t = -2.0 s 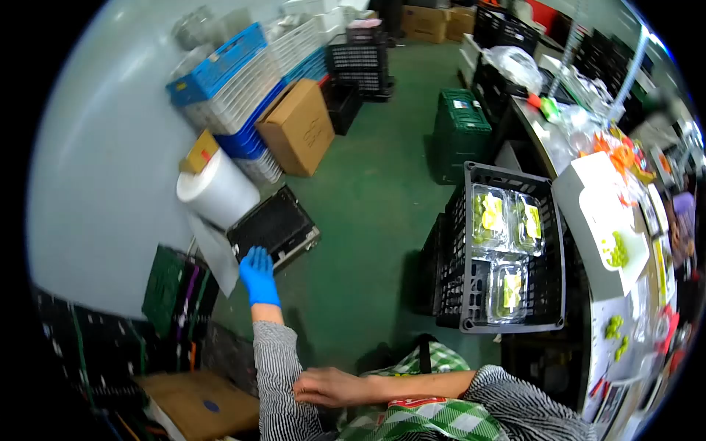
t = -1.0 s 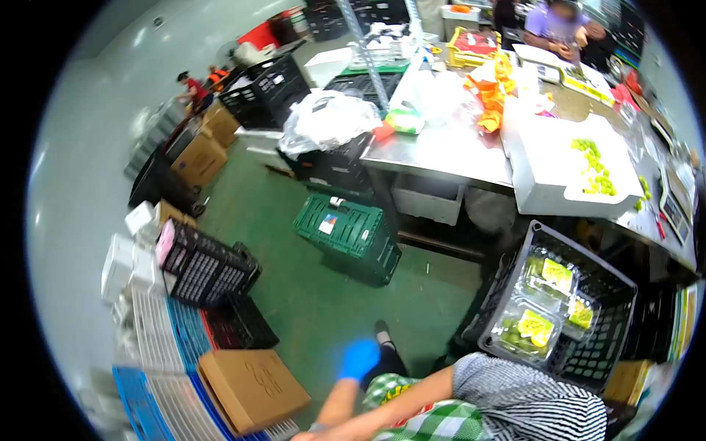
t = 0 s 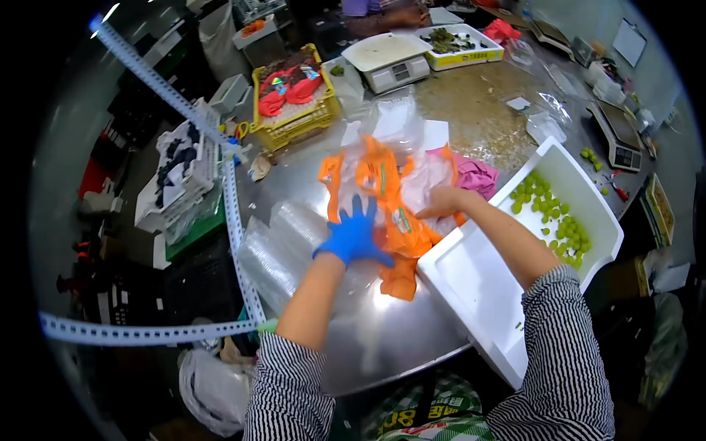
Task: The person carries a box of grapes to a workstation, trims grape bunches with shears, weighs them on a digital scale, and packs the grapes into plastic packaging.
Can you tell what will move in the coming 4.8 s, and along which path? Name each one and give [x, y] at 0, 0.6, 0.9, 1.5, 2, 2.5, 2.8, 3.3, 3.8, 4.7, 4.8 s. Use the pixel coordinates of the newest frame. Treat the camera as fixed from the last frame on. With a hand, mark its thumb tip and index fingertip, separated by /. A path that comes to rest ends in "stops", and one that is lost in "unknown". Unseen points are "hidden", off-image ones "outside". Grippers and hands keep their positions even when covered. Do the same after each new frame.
bunch of crumpled orange wrappers: [392, 207] [389, 204] [279, 199] [249, 417] outside outside outside outside [140, 427] [107, 373] [100, 363]
pink cloth: [474, 176] [445, 165] [442, 171] [401, 236] [401, 236] [401, 236] [401, 236] hidden hidden hidden hidden
left hand: [391, 260]/[371, 194] [393, 225]/[389, 214] [277, 225]/[279, 211] [242, 434]/[239, 422] outside outside outside outside [146, 426]/[148, 426] [113, 376]/[115, 374] [106, 366]/[108, 364]
right hand: [420, 220]/[441, 210] [458, 183]/[464, 175] [458, 187]/[461, 184] [336, 219]/[346, 216] outside outside outside outside [149, 388]/[150, 388] [113, 356]/[115, 355] [116, 342]/[117, 340]

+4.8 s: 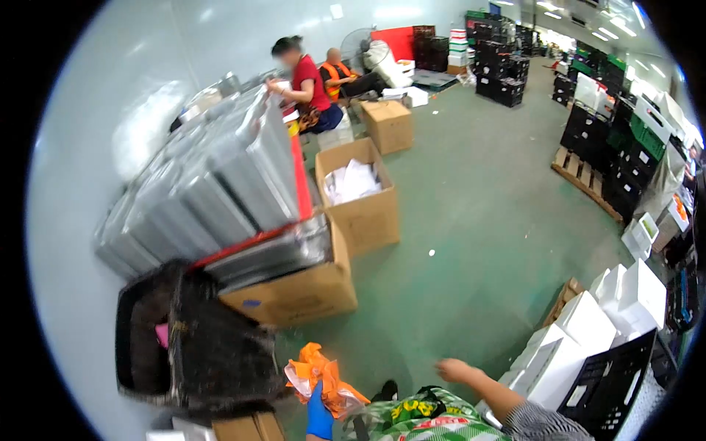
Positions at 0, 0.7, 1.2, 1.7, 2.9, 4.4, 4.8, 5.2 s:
bunch of crumpled orange wrappers: [320, 380] [352, 150] [356, 62] stops
left hand: [321, 384]/[328, 377] [345, 142]/[344, 152] [411, 102]/[413, 104] [436, 83]/[437, 85] [442, 64]/[443, 66] [406, 57]/[407, 58] [398, 62]/[395, 63] [395, 64]/[393, 66]
right hand: [439, 376]/[438, 369] [481, 185]/[481, 188] [499, 176]/[497, 178] [488, 110]/[489, 112] [467, 60]/[467, 62] [418, 55]/[418, 56] [411, 60]/[411, 60] [406, 61]/[407, 62]

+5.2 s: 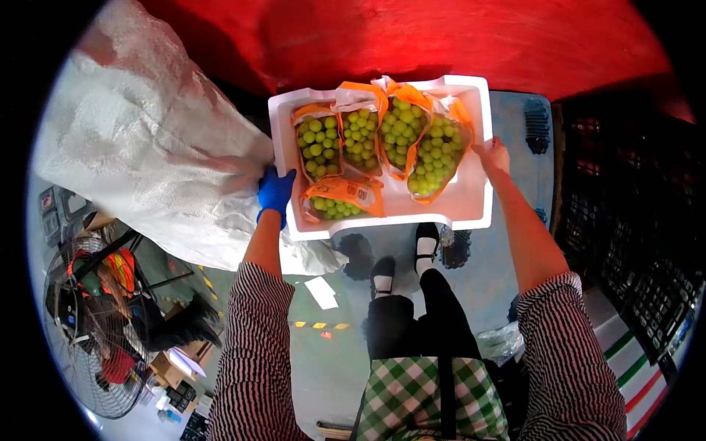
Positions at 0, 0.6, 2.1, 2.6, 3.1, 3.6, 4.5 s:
white foam box of green grapes in orange bags: [381, 157] [416, 217] outside outside outside outside outside
left hand: [295, 173]/[275, 169] [321, 238]/[308, 247] unknown
right hand: [474, 145]/[490, 138] [520, 216]/[525, 209] unknown

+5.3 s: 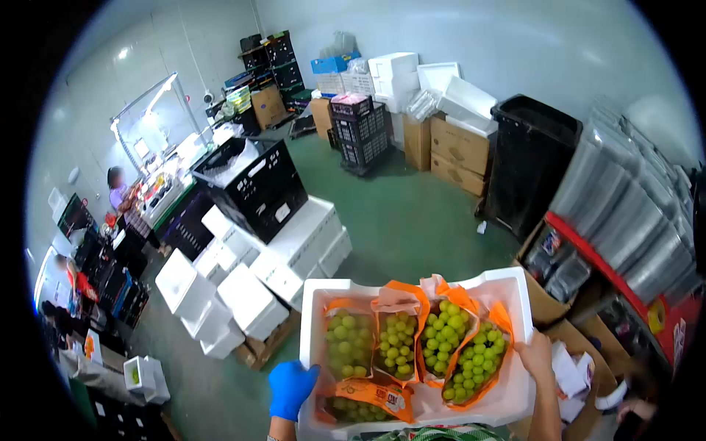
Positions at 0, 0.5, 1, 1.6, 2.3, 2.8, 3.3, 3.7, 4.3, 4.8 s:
white foam box of green grapes in orange bags: [414, 355] [386, 176] [363, 124] [312, 109] [280, 99] [263, 98] [251, 98] [236, 99] [213, 108] [196, 117]
left hand: [317, 370]/[301, 375] [330, 200]/[318, 212] [328, 136]/[322, 142] [293, 122]/[290, 127] [266, 108]/[263, 111] [251, 104]/[249, 107] [241, 101]/[240, 103] [228, 102]/[228, 104] [209, 110]/[209, 112] [200, 116]/[201, 117]
right hand: [518, 345]/[524, 335] [451, 165]/[454, 163] [404, 116]/[406, 115] [336, 98]/[338, 98] [300, 89]/[300, 89] [280, 89]/[281, 89] [268, 90]/[269, 90] [249, 90]/[250, 90] [221, 101]/[220, 101] [195, 116]/[194, 117]

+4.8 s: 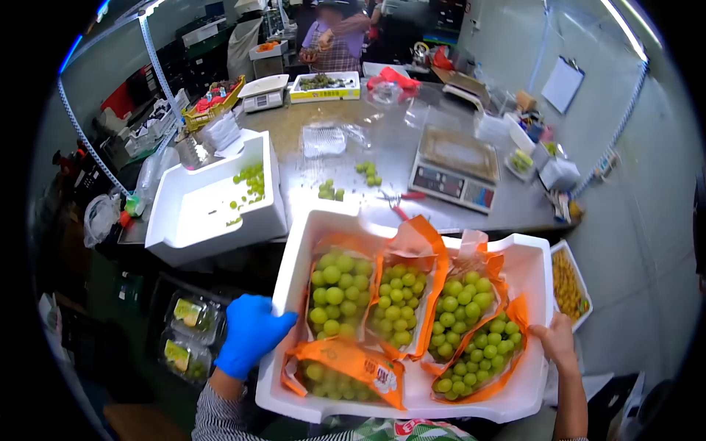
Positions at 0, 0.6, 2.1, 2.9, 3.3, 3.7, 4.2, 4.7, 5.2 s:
white foam box of green grapes in orange bags: [406, 314] [377, 164] [335, 121] [362, 155] stops
clear plastic clamshell with white foam net: [323, 140] [323, 140] [323, 140] [323, 140] [323, 140] [323, 140] [367, 217] [382, 247] [421, 236]
left hand: [296, 318]/[273, 317] [286, 144]/[265, 155] [272, 129]/[256, 133] [298, 157]/[284, 161] [312, 147]/[300, 135] [395, 231]/[385, 224] [387, 280]/[383, 279] [364, 287]/[364, 283] [385, 269]/[383, 260]
right hand: [536, 327]/[536, 317] [468, 110]/[470, 113] [408, 101]/[413, 99] [424, 128]/[431, 126] [438, 136]/[442, 132] [422, 195]/[425, 197] [414, 215]/[411, 217] [425, 241]/[422, 245] [465, 229]/[462, 228]

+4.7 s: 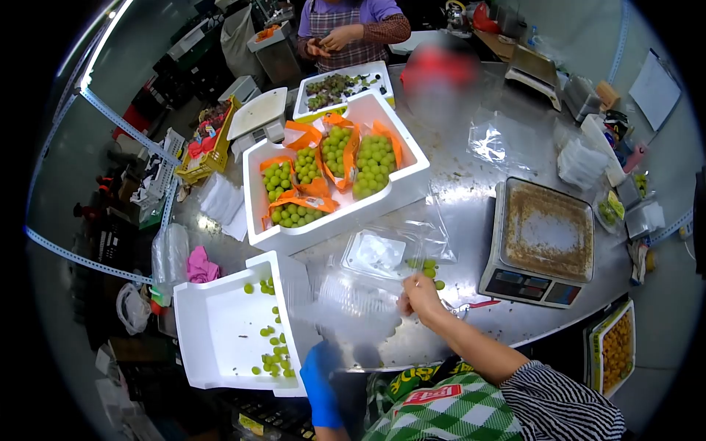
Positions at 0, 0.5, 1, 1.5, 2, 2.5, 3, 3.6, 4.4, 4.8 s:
clear plastic clamshell with white foam net: [364, 287] [409, 269] [335, 278] [389, 178] [464, 137] [462, 160] stops
clear plastic film bag: [428, 229] [428, 229] [430, 223] [408, 284] [461, 329] [515, 256] [382, 290] [340, 288] [339, 276] [339, 276]
left hand: [317, 352]/[324, 343] [330, 335]/[338, 318] [326, 340]/[309, 322] [366, 249]/[356, 229] [452, 162]/[446, 165] [451, 213]/[468, 229] [338, 313]/[327, 300] [309, 327]/[298, 311] [333, 290]/[332, 277] [340, 289]/[341, 279]
right hand: [405, 280]/[402, 285] [453, 261]/[450, 259] [437, 244]/[447, 217] [456, 253]/[457, 258] [490, 345]/[494, 342] [556, 239]/[540, 225] [423, 253]/[425, 248] [365, 252]/[372, 240] [372, 128]/[378, 130] [318, 121]/[320, 120]

